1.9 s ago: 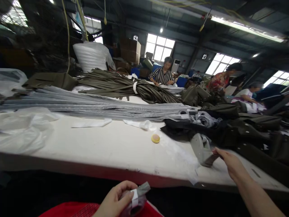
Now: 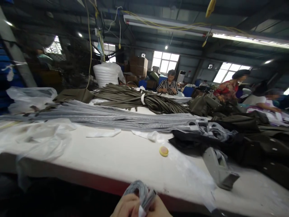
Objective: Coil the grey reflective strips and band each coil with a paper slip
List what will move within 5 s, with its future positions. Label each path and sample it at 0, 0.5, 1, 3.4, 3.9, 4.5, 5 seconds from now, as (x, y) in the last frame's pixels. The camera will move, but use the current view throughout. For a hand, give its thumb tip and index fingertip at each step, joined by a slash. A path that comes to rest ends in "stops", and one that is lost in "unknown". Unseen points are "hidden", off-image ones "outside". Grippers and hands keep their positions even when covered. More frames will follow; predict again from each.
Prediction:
banded grey strip coil: (140, 197) (199, 128) (213, 130) hidden hidden hidden hidden
grey reflective strip: hidden hidden hidden (98, 177) outside outside outside
right hand: outside/(133, 198) (195, 134)/(200, 132) (212, 124)/(217, 129) unknown

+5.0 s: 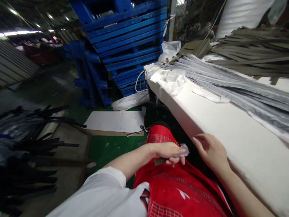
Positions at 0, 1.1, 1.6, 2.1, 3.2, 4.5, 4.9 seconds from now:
grey reflective strip: (180, 151) (211, 141) (206, 136) (200, 131) (185, 140) (207, 137) (192, 97)
right hand: (192, 140)/(192, 140) (226, 144)/(225, 130) unknown

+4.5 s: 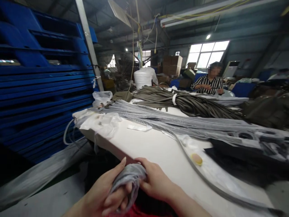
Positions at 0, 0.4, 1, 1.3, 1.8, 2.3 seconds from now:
grey reflective strip: (129, 181) (104, 148) (131, 174) (126, 170) (137, 171) (143, 182)
left hand: (123, 161)/(129, 195) (87, 138)/(107, 139) (128, 161)/(132, 187) (121, 152)/(126, 166) (148, 180)/(146, 177) (146, 172)/(145, 194)
right hand: (137, 186)/(134, 163) (137, 178)/(132, 183) (153, 167)/(153, 170) (147, 173)/(149, 183) (147, 193)/(151, 214) (162, 168)/(160, 157)

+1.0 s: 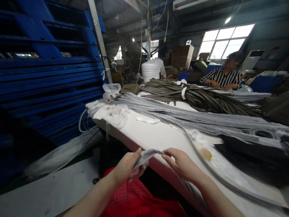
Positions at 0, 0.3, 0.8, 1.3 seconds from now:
grey reflective strip: (143, 160) (138, 156) (150, 157) (154, 168)
left hand: (140, 148)/(144, 171) (133, 140)/(139, 152) (159, 166)/(157, 164) (157, 160)/(155, 178)
right hand: (162, 156)/(162, 159) (158, 160)/(159, 169) (161, 177)/(164, 195) (172, 157)/(170, 147)

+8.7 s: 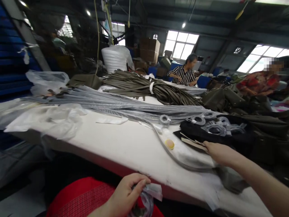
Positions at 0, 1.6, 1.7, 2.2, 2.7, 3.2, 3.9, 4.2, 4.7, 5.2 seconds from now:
grey reflective strip: (145, 201) outside outside outside outside outside outside outside outside outside
bunch of long paper slips: (195, 143) (175, 134) (178, 134) (177, 133) (178, 140) (182, 151) stops
brown and white paper slip: hidden hidden hidden hidden (162, 131) (145, 154) (145, 154) (145, 153) (151, 144) (152, 149)
brown paper slip: hidden hidden hidden hidden (162, 131) (145, 154) (145, 155) (145, 155) (148, 148) (152, 150)
left hand: (146, 179)/(150, 186) (137, 196)/(142, 199) (135, 194)/(140, 198) (135, 191)/(140, 196) (139, 192)/(143, 196) (138, 192)/(142, 196) (136, 189)/(141, 195) (136, 189)/(141, 195) (135, 191)/(141, 196) (135, 198)/(141, 199)
right hand: (208, 149)/(203, 147) (180, 137)/(179, 137) (181, 139)/(181, 138) (179, 133)/(178, 134) (165, 135)/(164, 134) (150, 158)/(150, 155) (150, 159)/(151, 156) (150, 157)/(151, 157) (155, 149)/(155, 150) (153, 153)/(156, 153)

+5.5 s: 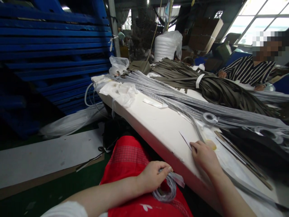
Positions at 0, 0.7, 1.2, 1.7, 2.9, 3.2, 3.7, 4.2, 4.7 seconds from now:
brown and white paper slip: (185, 140) (181, 142) (190, 140) (179, 146) (178, 182) (176, 188) (176, 190) (172, 177) (174, 175)
brown paper slip: (185, 140) (184, 140) (190, 140) (189, 139) (182, 149) stops
left hand: (171, 167)/(173, 173) (171, 167)/(172, 172) (170, 167)/(172, 172) (171, 167)/(172, 173) (167, 166)/(170, 171) (166, 165)/(170, 170) (167, 167)/(171, 171) (164, 169)/(169, 174) (175, 180)/(173, 181)
right hand: (192, 146)/(189, 145) (187, 148)/(189, 150) (195, 149)/(196, 150) (189, 150)/(189, 150) (190, 192)/(194, 195) (188, 194)/(190, 198) (181, 197)/(190, 209) (178, 181)/(176, 184) (173, 164)/(169, 175)

